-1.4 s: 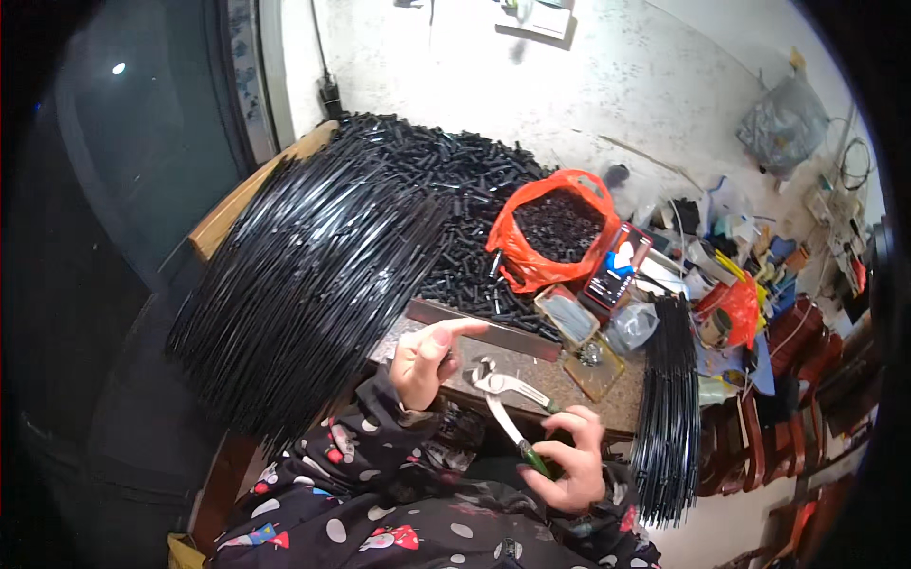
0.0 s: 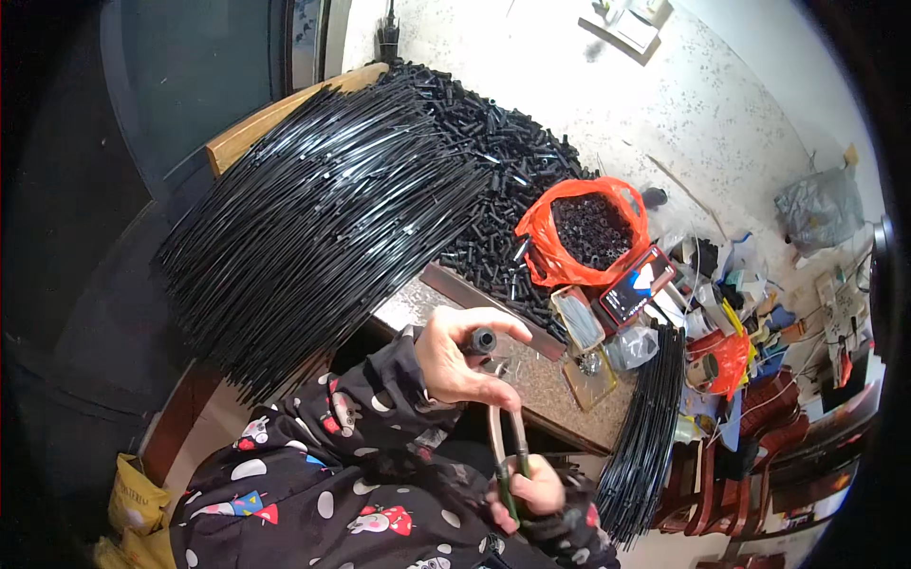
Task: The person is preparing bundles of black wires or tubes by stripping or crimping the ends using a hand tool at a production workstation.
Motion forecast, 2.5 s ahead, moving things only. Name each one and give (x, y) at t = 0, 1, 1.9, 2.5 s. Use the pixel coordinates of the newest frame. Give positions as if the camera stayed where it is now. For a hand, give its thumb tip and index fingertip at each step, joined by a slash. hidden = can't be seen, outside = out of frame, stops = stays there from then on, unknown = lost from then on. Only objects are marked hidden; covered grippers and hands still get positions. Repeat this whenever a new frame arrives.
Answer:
green-handled metal pliers: (507, 444) (501, 420) (600, 349) (563, 357)
left hand: (515, 411)/(523, 334) (526, 394)/(524, 340) (529, 388)/(526, 330) (526, 383)/(527, 337)
right hand: (502, 486)/(494, 466) (491, 464)/(484, 428) (592, 377)/(600, 368) (582, 377)/(586, 363)

